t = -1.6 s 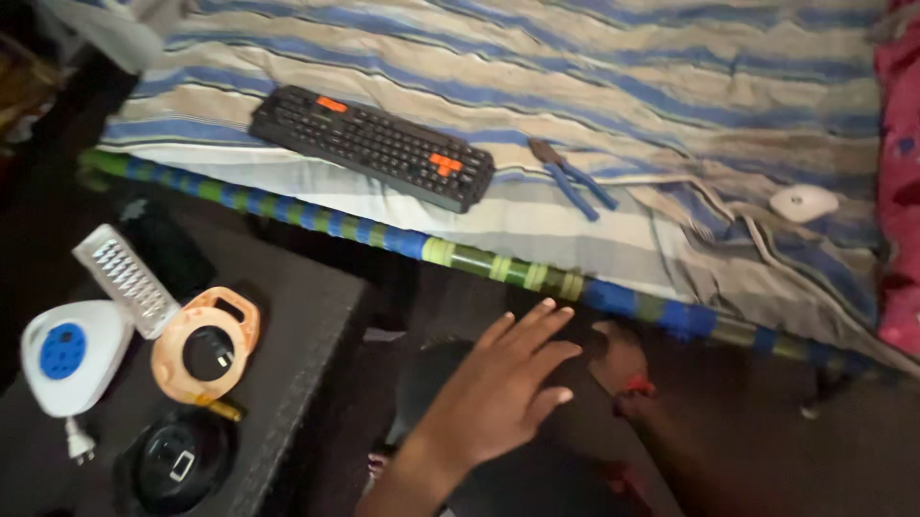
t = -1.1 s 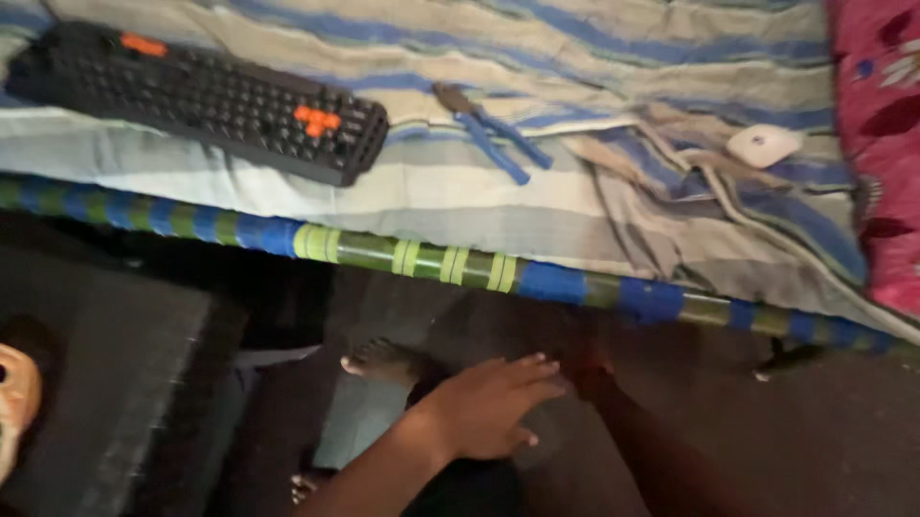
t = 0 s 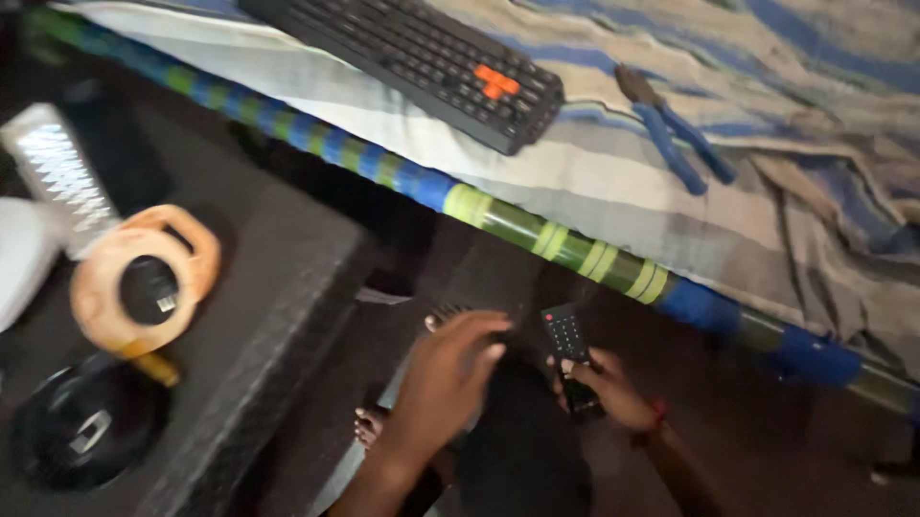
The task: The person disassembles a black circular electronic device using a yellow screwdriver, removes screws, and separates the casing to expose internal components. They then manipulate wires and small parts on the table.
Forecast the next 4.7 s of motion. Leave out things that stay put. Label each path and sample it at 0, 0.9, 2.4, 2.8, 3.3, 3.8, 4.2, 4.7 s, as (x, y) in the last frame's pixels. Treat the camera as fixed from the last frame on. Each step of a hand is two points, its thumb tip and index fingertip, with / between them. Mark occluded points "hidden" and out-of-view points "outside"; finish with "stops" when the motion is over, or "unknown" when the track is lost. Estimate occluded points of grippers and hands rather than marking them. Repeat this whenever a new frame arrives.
black remote control: (571, 359) outside (532, 222) (620, 210) hidden hidden hidden hidden
short amber tester screwdriver: (151, 365) (151, 365) (151, 365) (151, 365) (151, 365) (171, 366) (192, 358) (179, 363)
left hand: (501, 351)/(504, 321) (232, 479)/(263, 456) (181, 483)/(206, 458) (181, 463)/(238, 443) (199, 478)/(289, 459) (208, 475)/(282, 457) (194, 456)/(200, 458) (129, 432)/(33, 389)
right hand: (569, 362)/(556, 361) outside (527, 251)/(547, 241) (520, 255)/(538, 184) (163, 452)/(138, 395) (186, 388)/(167, 357) (202, 376)/(198, 350) (211, 344)/(203, 355)

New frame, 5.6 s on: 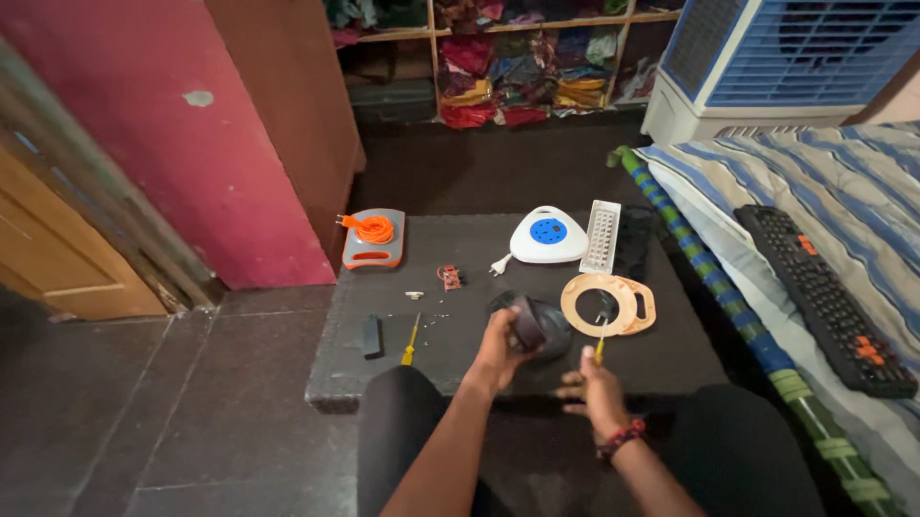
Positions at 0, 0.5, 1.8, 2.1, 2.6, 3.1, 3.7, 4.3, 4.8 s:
short amber tester screwdriver: (599, 346) (593, 307) (615, 339) (618, 330) (620, 343) (612, 348) (615, 345) (481, 335) (455, 324)
black round socket plate: (529, 327) (537, 330) (537, 356) (562, 351) (580, 359) (574, 362) (569, 355) (405, 335) (377, 337)
dark plastic ring: (552, 329) (564, 334) (600, 354) stops
left hand: (515, 311)/(517, 308) (522, 320)/(535, 318) (528, 364)/(546, 339) (520, 342)/(569, 327) (536, 355)/(574, 324) (535, 361)/(568, 323) (528, 356)/(560, 319) (375, 348)/(386, 310) (349, 347)/(364, 304)
right hand: (587, 347)/(573, 363) (570, 319)/(565, 324) (615, 341)/(612, 327) (617, 330)/(618, 303) (616, 341)/(630, 308) (605, 348)/(622, 315) (610, 343)/(630, 312) (475, 346)/(480, 340) (453, 367)/(442, 334)

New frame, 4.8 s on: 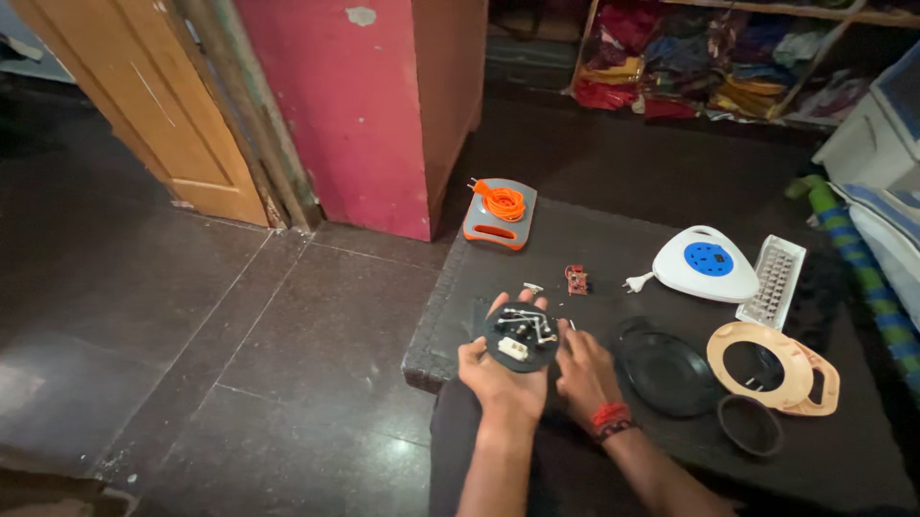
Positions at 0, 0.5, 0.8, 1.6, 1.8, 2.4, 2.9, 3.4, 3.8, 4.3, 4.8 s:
short amber tester screwdriver: (572, 330) (594, 362) stops
long yellow screwdriver: hidden hidden hidden (609, 328) (765, 342) (882, 484) (841, 430) (810, 466) (829, 464) (828, 466) (821, 467)
black round socket plate: (520, 336) (538, 341) (540, 348) (556, 355) (576, 364) (653, 445) (663, 434) (671, 436) (684, 445) (688, 464) (688, 465)
left hand: (479, 333)/(503, 289) (499, 339)/(526, 296) (501, 344)/(527, 301) (516, 357)/(539, 306) (538, 370)/(560, 317) (628, 417)/(637, 382) (622, 396)/(656, 375) (621, 399)/(672, 380) (638, 411)/(686, 391) (649, 420)/(708, 419) (647, 421)/(707, 418)
right hand: (563, 379)/(560, 340) (538, 362)/(530, 347) (535, 361)/(527, 348) (608, 324)/(606, 313) (739, 342)/(752, 324) (852, 472)/(914, 448) (819, 420)/(867, 388) (779, 453)/(846, 443) (792, 451)/(844, 429) (810, 451)/(845, 412) (803, 452)/(837, 417)

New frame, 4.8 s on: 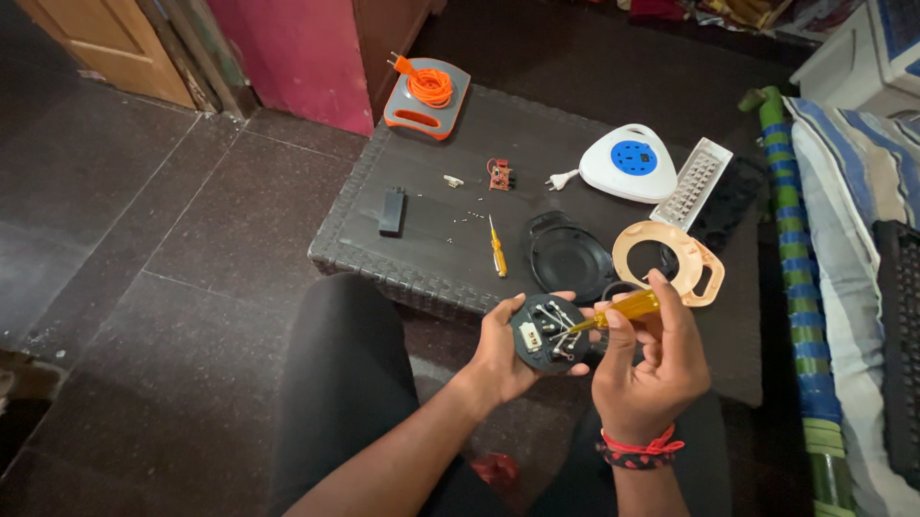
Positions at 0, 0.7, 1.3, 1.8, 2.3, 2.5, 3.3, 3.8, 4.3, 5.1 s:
long yellow screwdriver: (614, 313) (585, 323) (543, 353) (545, 324) (551, 312) (550, 311) (543, 326) (556, 322) (557, 325) (551, 329)
black round socket plate: (549, 333) (528, 327) (487, 327) (489, 318) (494, 314) (496, 317) (502, 318) (506, 321) stops
left hand: (519, 295)/(574, 292) (499, 293)/(547, 286) (456, 299)/(498, 287) (463, 284)/(505, 276) (467, 288)/(508, 278) (471, 286)/(511, 278) (474, 289)/(518, 278) stops
right hand: (614, 305)/(649, 272) (597, 311)/(612, 291) (561, 333)/(571, 319) (573, 313)/(559, 290) (566, 307)/(579, 271) (572, 308)/(566, 271) (564, 315)/(565, 293) (576, 317)/(590, 289) (583, 317)/(579, 292) (572, 319)/(569, 291)

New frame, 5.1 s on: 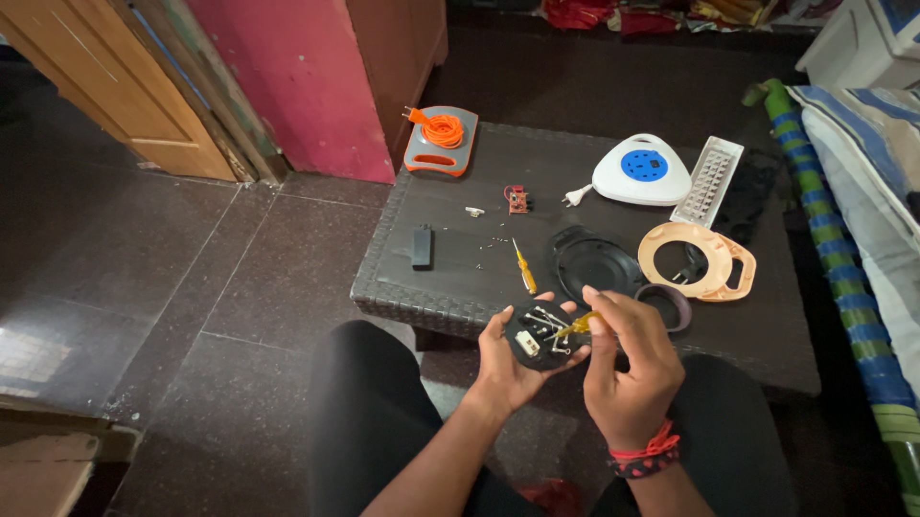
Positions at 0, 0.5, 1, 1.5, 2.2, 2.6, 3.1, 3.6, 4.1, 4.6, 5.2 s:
long yellow screwdriver: (579, 326) (571, 329) (598, 338) (582, 329) (585, 326) (582, 327) (571, 334) (581, 327) stops
black round socket plate: (542, 335) (534, 329) (542, 341) (551, 347) stops
left hand: (509, 309)/(550, 294) (501, 309)/(539, 288) (505, 322)/(540, 292) (509, 327)/(546, 303) (517, 326)/(558, 299) (520, 326)/(562, 299) (522, 332)/(565, 303) (524, 329)/(570, 297) (528, 328)/(577, 297) (525, 331)/(569, 302) (522, 327)/(567, 296)
right hand: (598, 314)/(591, 289) (579, 321)/(581, 293) (623, 318)/(630, 291) (594, 315)/(597, 294) (601, 316)/(602, 295) (594, 311)/(601, 291) (585, 314)/(589, 299) (584, 331)/(589, 307) (600, 315)/(585, 296) (602, 311)/(596, 292) (572, 330)/(584, 310)

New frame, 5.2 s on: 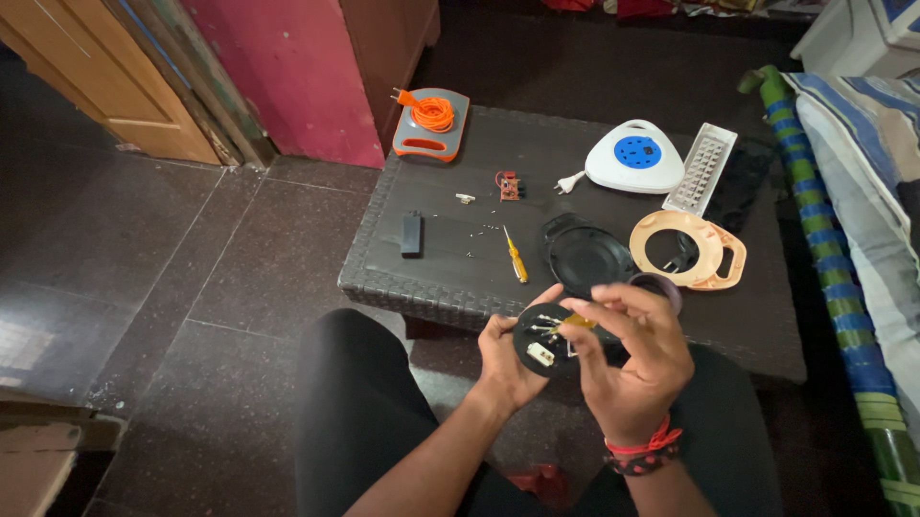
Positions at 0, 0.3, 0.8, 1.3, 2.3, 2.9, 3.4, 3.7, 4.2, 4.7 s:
long yellow screwdriver: (576, 322) (576, 316) (570, 325) (582, 312) (584, 311) (584, 312) (644, 311) (598, 348) (533, 360) (524, 345)
black round socket plate: (549, 339) (550, 339) (551, 338) (549, 338) (546, 336) (540, 334) (539, 332) (524, 312) (496, 298) (497, 283)
left hand: (515, 315)/(561, 284) (515, 315)/(561, 284) (515, 314)/(560, 284) (514, 316)/(560, 285) (511, 313)/(555, 283) (506, 313)/(549, 280) (505, 311)/(545, 277) (491, 297)/(525, 264) (461, 284)/(477, 262) (474, 275)/(474, 262)
right hand: (566, 320)/(580, 300) (598, 319)/(593, 291) (581, 310)/(585, 297) (605, 303)/(607, 281) (610, 305)/(602, 278) (582, 316)/(591, 291) (697, 299)/(699, 270) (625, 294)/(615, 281) (524, 297)/(521, 308) (521, 291)/(516, 293)

